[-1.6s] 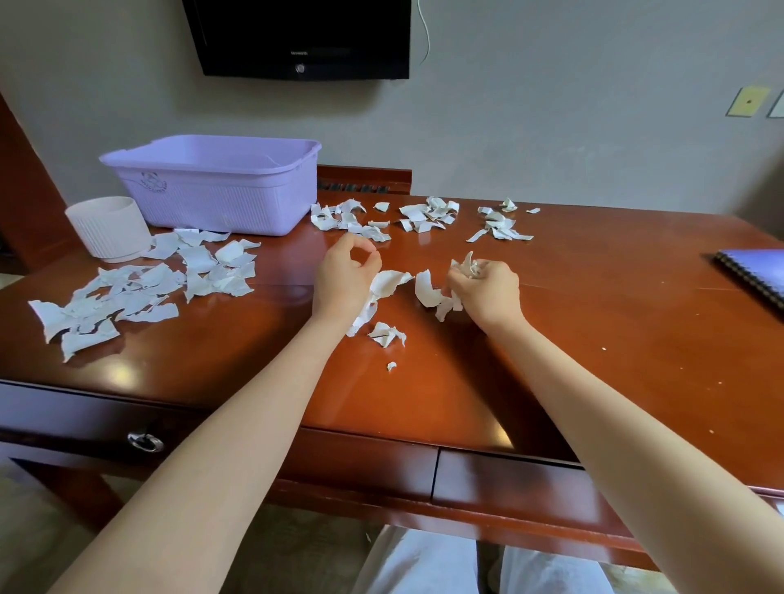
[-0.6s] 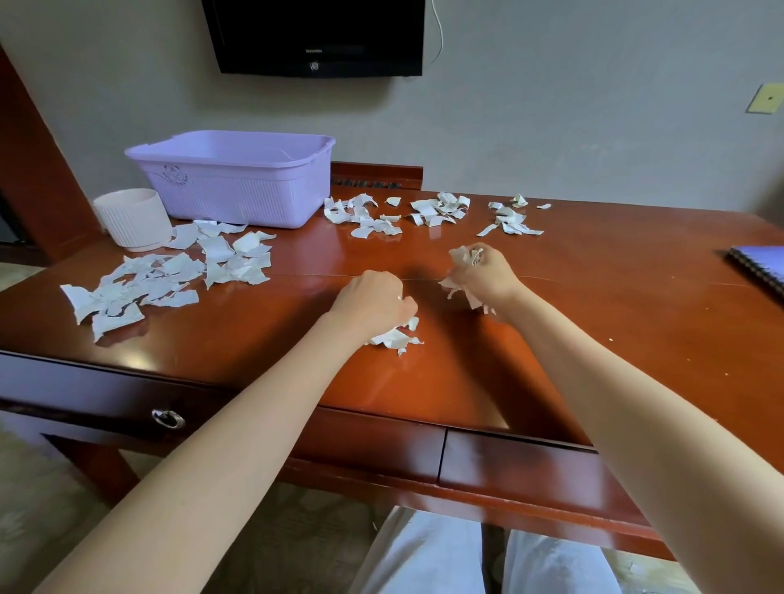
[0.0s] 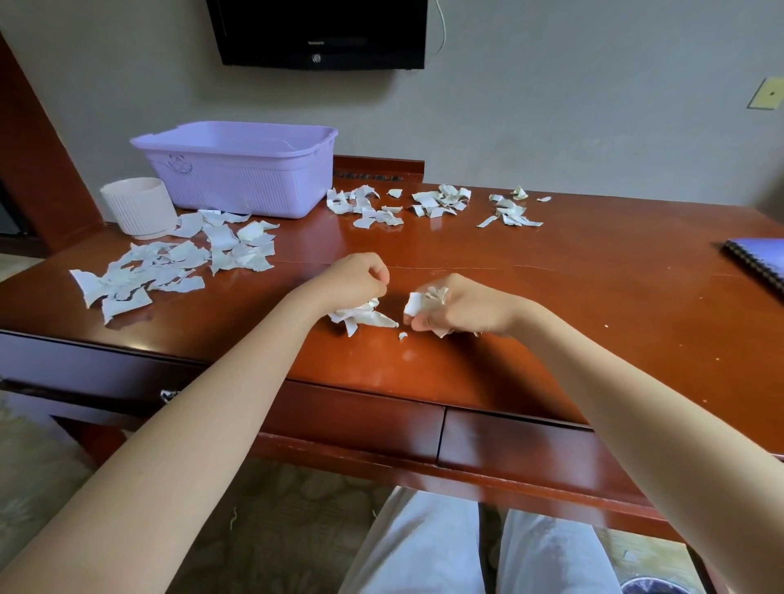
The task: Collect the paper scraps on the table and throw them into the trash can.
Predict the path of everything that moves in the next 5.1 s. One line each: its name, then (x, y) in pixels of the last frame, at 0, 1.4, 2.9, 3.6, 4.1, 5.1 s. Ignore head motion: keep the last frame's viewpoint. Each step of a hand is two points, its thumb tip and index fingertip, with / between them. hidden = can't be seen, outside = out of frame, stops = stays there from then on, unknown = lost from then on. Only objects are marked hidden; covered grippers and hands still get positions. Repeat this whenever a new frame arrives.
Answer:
bunch of white paper scraps: (361, 315) (543, 293) outside outside outside outside
bunch of white paper scraps: (428, 305) (625, 296) outside outside outside outside
left hand: (382, 282)/(390, 280) (594, 267)/(575, 268) outside outside outside outside
right hand: (410, 323)/(409, 323) (619, 277)/(634, 291) outside outside outside outside

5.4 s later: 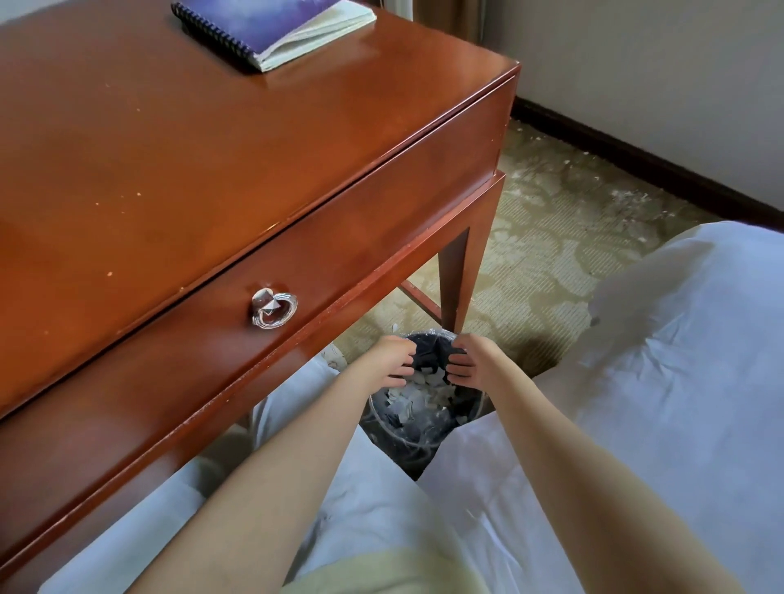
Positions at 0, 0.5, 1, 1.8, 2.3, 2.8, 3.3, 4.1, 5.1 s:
left hand: (414, 348)/(410, 348) (444, 294)/(458, 294) (298, 82)/(321, 74) outside outside outside outside outside outside
right hand: (450, 347)/(449, 347) (477, 312)/(463, 299) (430, 139)/(404, 121) outside outside outside outside outside outside

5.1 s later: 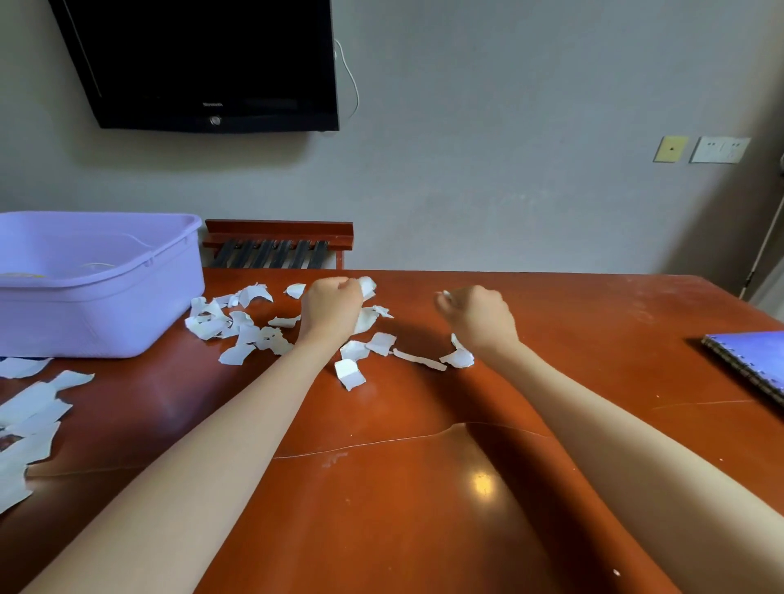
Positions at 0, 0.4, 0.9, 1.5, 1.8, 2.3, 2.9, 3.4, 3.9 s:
bunch of white paper scraps: (365, 312) (370, 354) (373, 361) (340, 388) (359, 366) (416, 363) (736, 464) outside outside
bunch of white paper scraps: (456, 331) (458, 336) (477, 335) (458, 361) (482, 356) (542, 381) outside outside hidden
left hand: (348, 277)/(360, 302) (375, 321)/(349, 314) (377, 342)/(366, 323) (371, 330)/(340, 355) (360, 372)/(351, 340) (432, 320)/(418, 315) (779, 423)/(758, 423) outside unknown
right hand: (445, 294)/(464, 318) (448, 334)/(463, 341) (460, 324)/(461, 320) (442, 347)/(454, 370) (476, 334)/(475, 359) (537, 352)/(533, 367) outside unknown

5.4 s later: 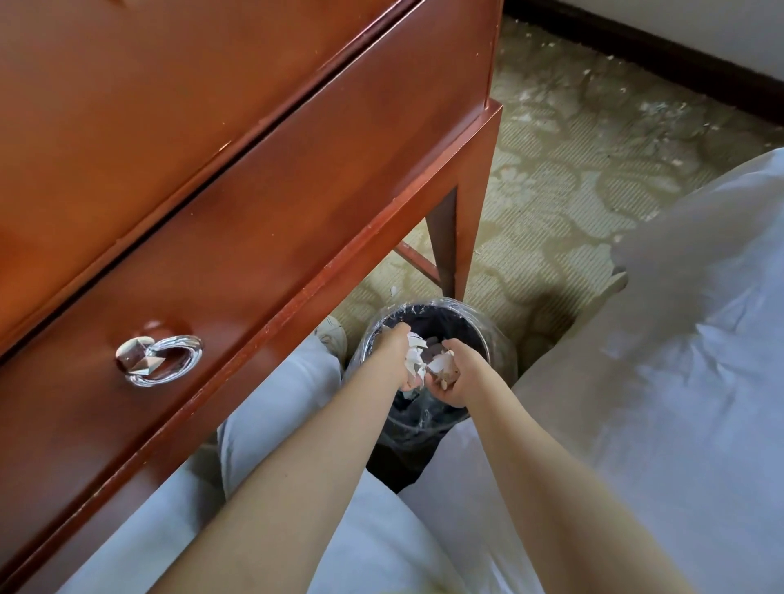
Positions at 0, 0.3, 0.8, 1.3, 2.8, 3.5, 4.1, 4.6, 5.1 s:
bunch of white paper scraps: (414, 355) (412, 362) (418, 379) (418, 379) hidden hidden hidden hidden hidden
left hand: (416, 332)/(413, 343) (409, 346)/(411, 356) (402, 336)/(393, 332) (456, 284)/(473, 276) outside outside outside outside outside
right hand: (433, 343)/(433, 363) (440, 353)/(433, 366) (452, 347)/(444, 348) (512, 281)/(501, 261) outside outside outside outside outside

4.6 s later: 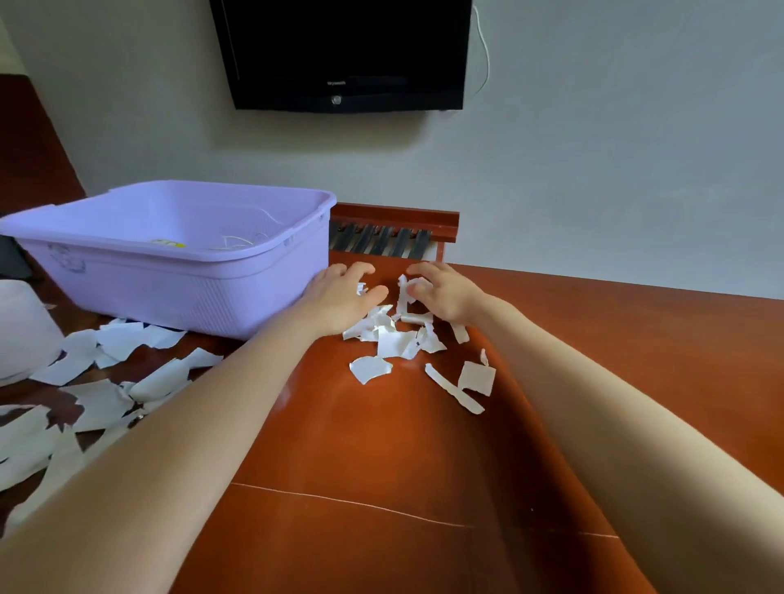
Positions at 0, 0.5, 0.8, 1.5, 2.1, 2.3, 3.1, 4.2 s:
bunch of white paper scraps: (390, 326) (407, 352) (428, 375) (504, 439) (549, 466) (545, 461) (546, 501) outside
left hand: (382, 285)/(374, 267) (397, 291)/(409, 301) (454, 430)/(440, 319) (482, 440)/(517, 398) (547, 492)/(514, 436) (540, 496)/(503, 442) (499, 566)/(490, 505) (635, 574)/(652, 540)
right hand: (407, 280)/(405, 266) (408, 316)/(395, 320) (413, 403)/(422, 344) (528, 424)/(591, 475) (638, 440)/(598, 441) (601, 413)/(585, 391) (636, 455)/(633, 451) outside

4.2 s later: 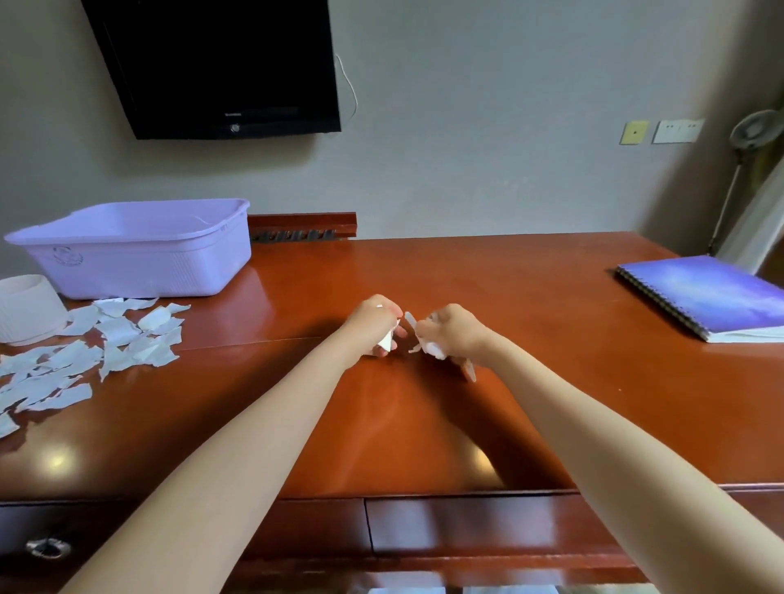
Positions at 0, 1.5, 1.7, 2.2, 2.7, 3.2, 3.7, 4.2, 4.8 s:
bunch of white paper scraps: (413, 339) outside outside outside outside outside stops
left hand: (392, 320)/(402, 313) outside outside outside outside outside outside outside (440, 321)/(447, 316)
right hand: (418, 326)/(432, 343) outside outside outside outside outside outside outside (507, 324)/(491, 318)

